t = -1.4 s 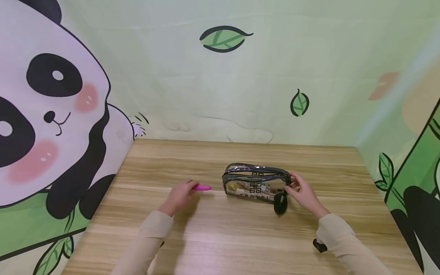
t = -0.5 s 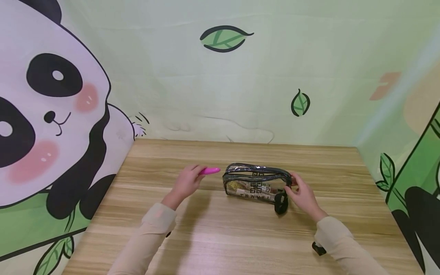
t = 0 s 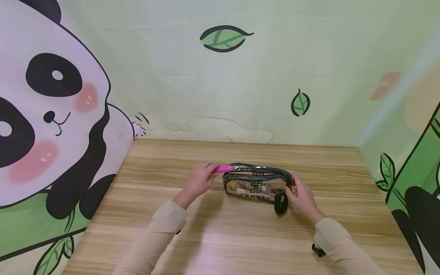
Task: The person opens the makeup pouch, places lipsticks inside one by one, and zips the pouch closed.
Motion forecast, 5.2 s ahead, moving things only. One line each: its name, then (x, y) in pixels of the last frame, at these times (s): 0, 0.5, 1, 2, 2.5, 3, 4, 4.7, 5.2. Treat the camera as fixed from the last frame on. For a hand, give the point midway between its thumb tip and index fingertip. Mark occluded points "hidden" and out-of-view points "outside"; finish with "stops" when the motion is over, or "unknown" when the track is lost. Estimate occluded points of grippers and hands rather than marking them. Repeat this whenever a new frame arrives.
pink lipstick tube: (223, 170) (239, 171) (244, 170) (249, 173) (252, 175) (252, 176) hidden (245, 187) (245, 187)
left hand: (217, 167) (232, 167) (236, 167) (241, 168) (242, 170) (243, 172) (243, 172) stops

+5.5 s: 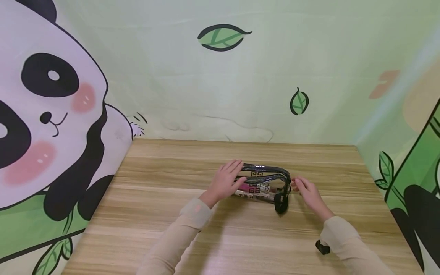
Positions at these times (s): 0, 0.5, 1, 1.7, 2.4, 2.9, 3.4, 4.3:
left hand: (240, 168) (239, 168) (238, 168) (221, 167) (221, 176) (220, 180) (219, 182) (219, 178)
right hand: (286, 176) (284, 180) (284, 179) (279, 172) stops

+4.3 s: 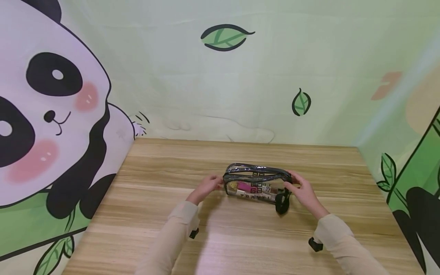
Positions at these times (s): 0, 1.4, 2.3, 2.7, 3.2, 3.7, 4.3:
left hand: (220, 178) (219, 176) (219, 174) (219, 171) (223, 167) stops
right hand: (278, 173) (272, 170) (270, 170) (270, 170) (271, 170) (270, 170) (266, 177)

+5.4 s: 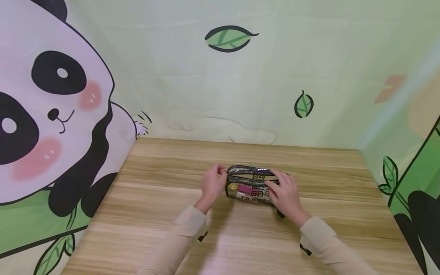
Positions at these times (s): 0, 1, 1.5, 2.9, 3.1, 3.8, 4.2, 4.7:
left hand: (222, 169) (228, 170) (223, 172) (221, 174) (222, 174) (229, 173) (236, 173) (237, 173)
right hand: (261, 180) (255, 187) (259, 180) (238, 172) (238, 173) (238, 173) (238, 173) (249, 174)

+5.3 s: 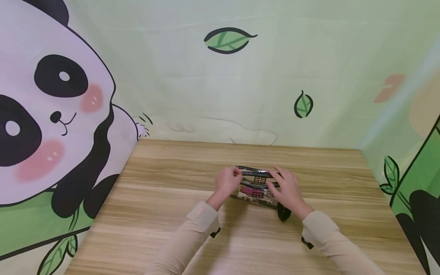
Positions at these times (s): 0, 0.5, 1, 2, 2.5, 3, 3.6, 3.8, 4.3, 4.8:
left hand: (237, 173) (241, 173) (247, 172) (254, 175) (247, 173) (239, 168) (236, 168) (235, 168) stops
right hand: (261, 174) (261, 173) (262, 173) (263, 174) (263, 174) (263, 174) (263, 174) (263, 173) (260, 171) (252, 176)

